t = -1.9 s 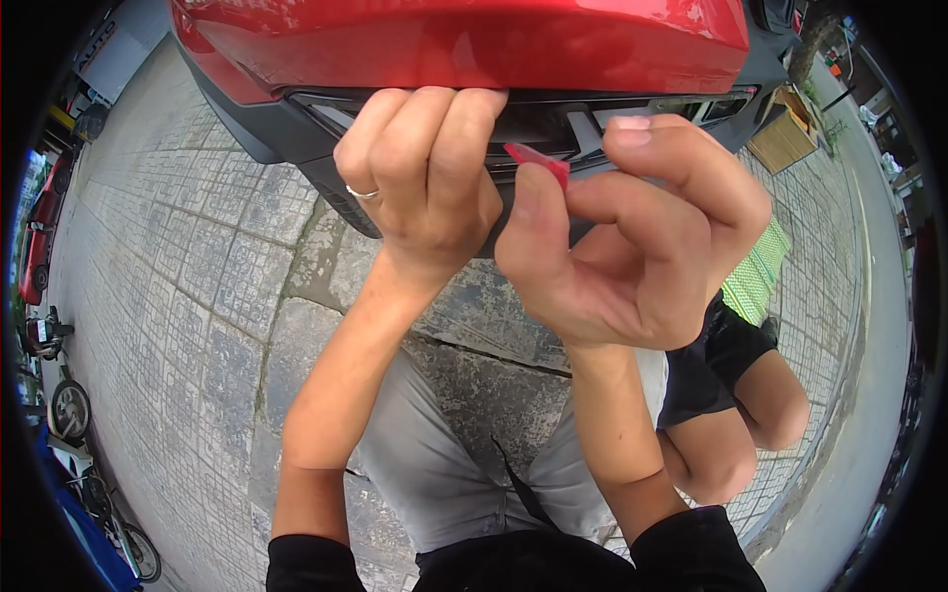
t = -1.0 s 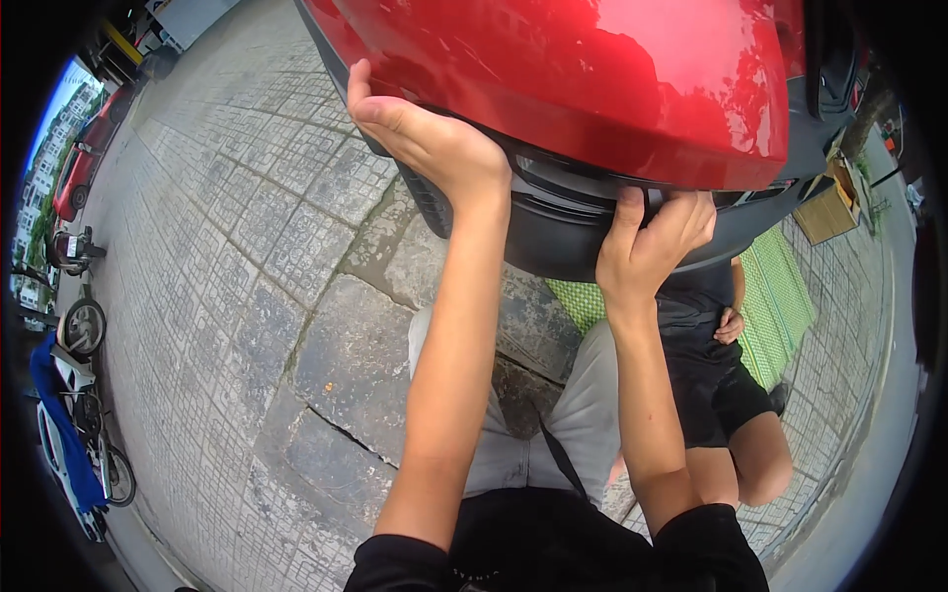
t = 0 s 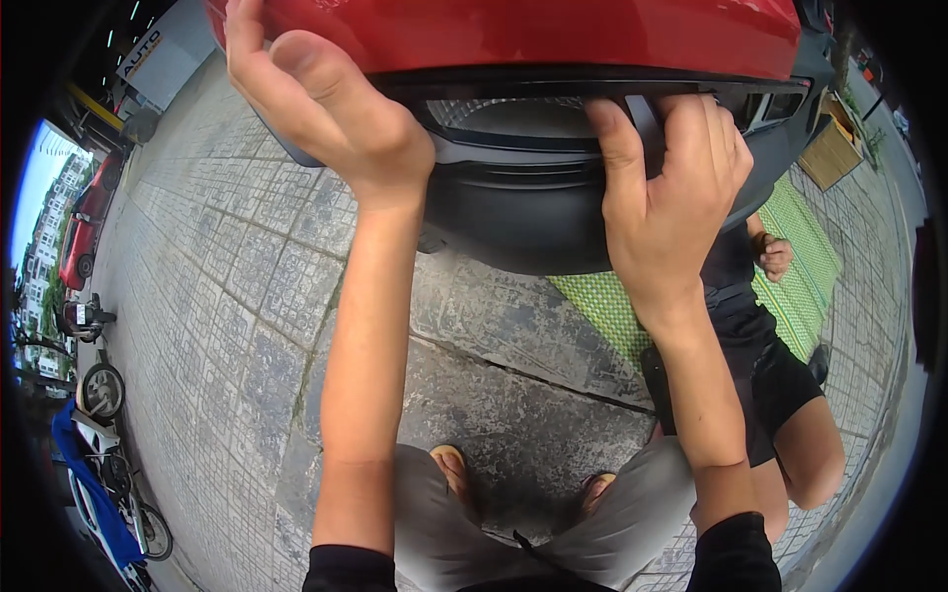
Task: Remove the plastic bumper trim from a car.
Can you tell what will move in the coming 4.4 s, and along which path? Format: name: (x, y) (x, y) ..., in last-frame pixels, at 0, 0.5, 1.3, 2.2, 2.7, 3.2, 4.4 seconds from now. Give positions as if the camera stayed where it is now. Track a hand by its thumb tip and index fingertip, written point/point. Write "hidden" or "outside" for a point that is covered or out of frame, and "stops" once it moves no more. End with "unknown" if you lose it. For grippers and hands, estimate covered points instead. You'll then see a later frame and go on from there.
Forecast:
left hand: (287, 53)/outside (363, 31)/outside (346, 13)/outside (359, 9)/outside (351, 3)/outside (345, 10)/outside (370, 8)/outside
right hand: (576, 110)/(636, 111) (571, 89)/(649, 98) (507, 165)/(660, 88) (498, 148)/(662, 86) (488, 149)/(654, 81) (484, 150)/(641, 79) (510, 148)/(658, 88)

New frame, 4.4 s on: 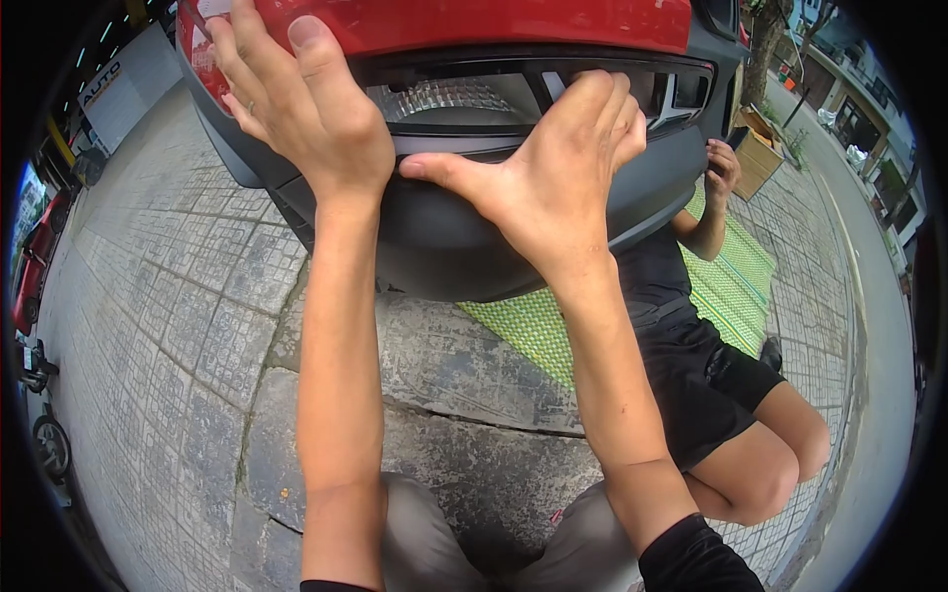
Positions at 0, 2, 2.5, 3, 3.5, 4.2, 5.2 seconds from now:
right hand: (422, 172)/(557, 96) (437, 129)/(571, 60) (775, 558)/(659, 520) (828, 492)/(703, 525) (515, 180)/(553, 140) (413, 173)/(406, 146) (410, 174)/(405, 149)

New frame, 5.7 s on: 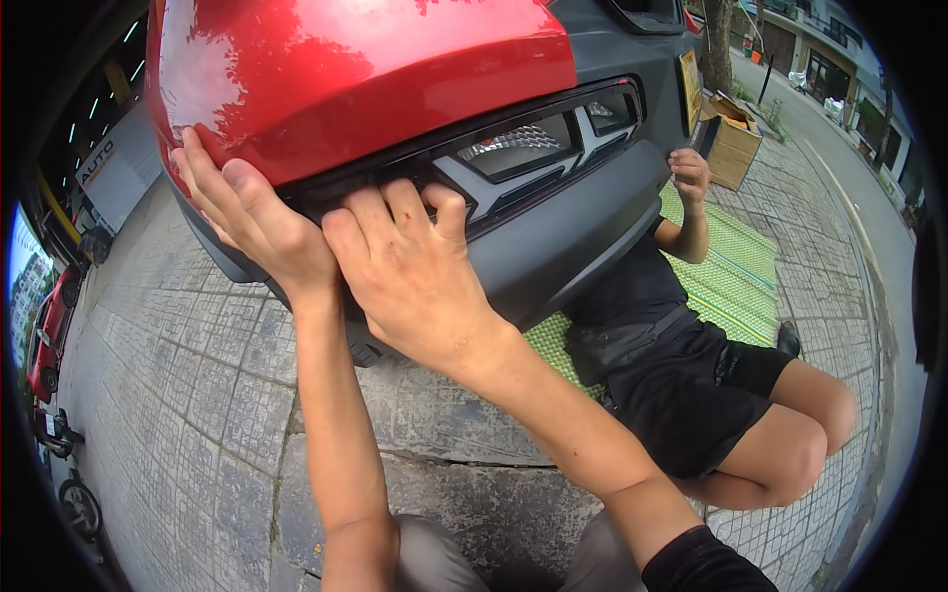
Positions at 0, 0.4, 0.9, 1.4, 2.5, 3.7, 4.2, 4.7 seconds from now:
left hand: (229, 168)/(194, 129) (230, 166)/(193, 128) (222, 169)/(189, 128) (218, 167)/(193, 129) (300, 137)/(217, 124) unknown
right hand: (358, 258)/(357, 245) (362, 258)/(356, 244) (352, 260)/(349, 246) (345, 256)/(349, 247) (403, 240)/(381, 200) (402, 211)/(374, 170) (381, 231)/(348, 200) (390, 240)/(362, 205)

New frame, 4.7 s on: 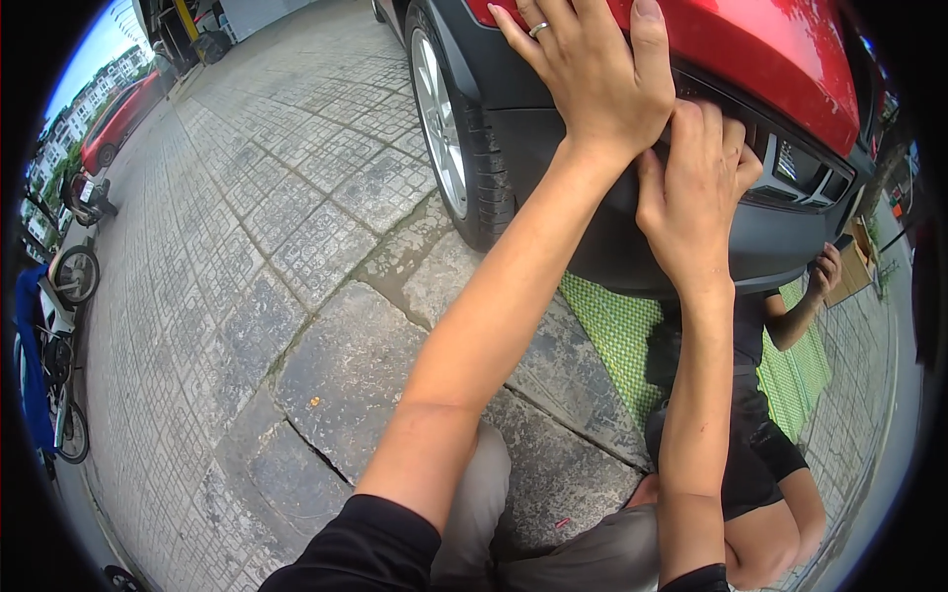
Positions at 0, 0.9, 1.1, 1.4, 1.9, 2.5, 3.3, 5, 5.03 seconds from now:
right hand: (648, 152)/(658, 109) (652, 160)/(663, 115) (651, 159)/(660, 115) (651, 159)/(660, 113) (628, 154)/(633, 124) (620, 152)/(633, 126) (612, 148)/(626, 119) (606, 146)/(626, 116) unknown

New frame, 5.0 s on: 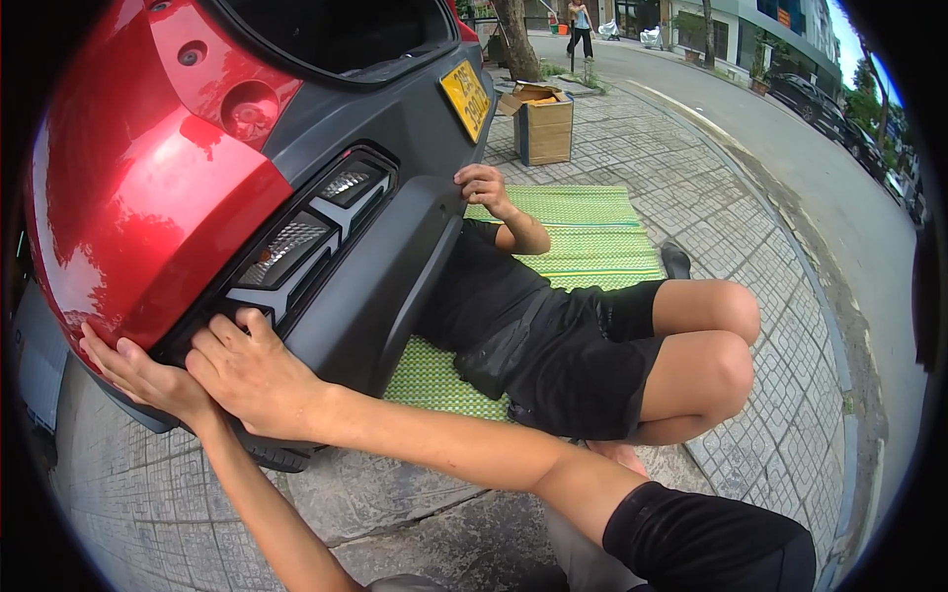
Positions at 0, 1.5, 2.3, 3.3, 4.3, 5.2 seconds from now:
left hand: (120, 342)/(87, 319) (116, 340)/(86, 315) (119, 340)/(87, 315) (120, 339)/(87, 314) (132, 348)/(112, 366) (114, 376)/(103, 380)

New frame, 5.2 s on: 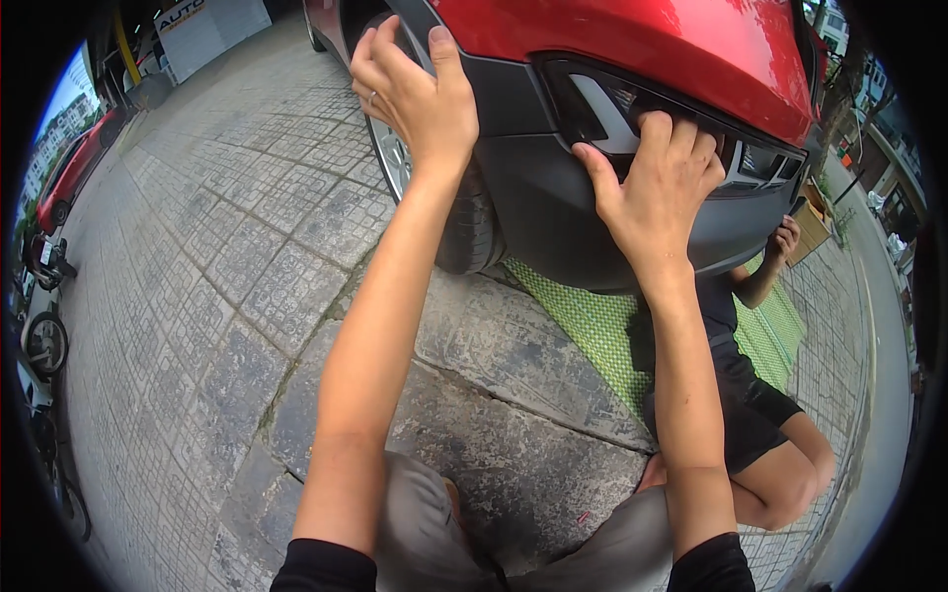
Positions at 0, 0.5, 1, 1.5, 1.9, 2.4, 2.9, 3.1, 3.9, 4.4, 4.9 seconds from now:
left hand: (447, 31)/(399, 26) (505, 99)/(473, 90) (515, 160)/(464, 105) (517, 168)/(464, 118) (525, 176)/(478, 119) (516, 175)/(506, 133) (519, 174)/(517, 142) (521, 170)/(521, 136) (503, 159)/(503, 129) stops
right hand: (586, 150)/(642, 127) (582, 148)/(636, 124) (600, 162)/(645, 127) (615, 183)/(653, 131) (646, 190)/(687, 163) (660, 223)/(698, 169) (625, 164)/(665, 175) (554, 184)/(559, 194) (499, 155)/(500, 174) (507, 156)/(515, 168) (494, 144)/(517, 150)

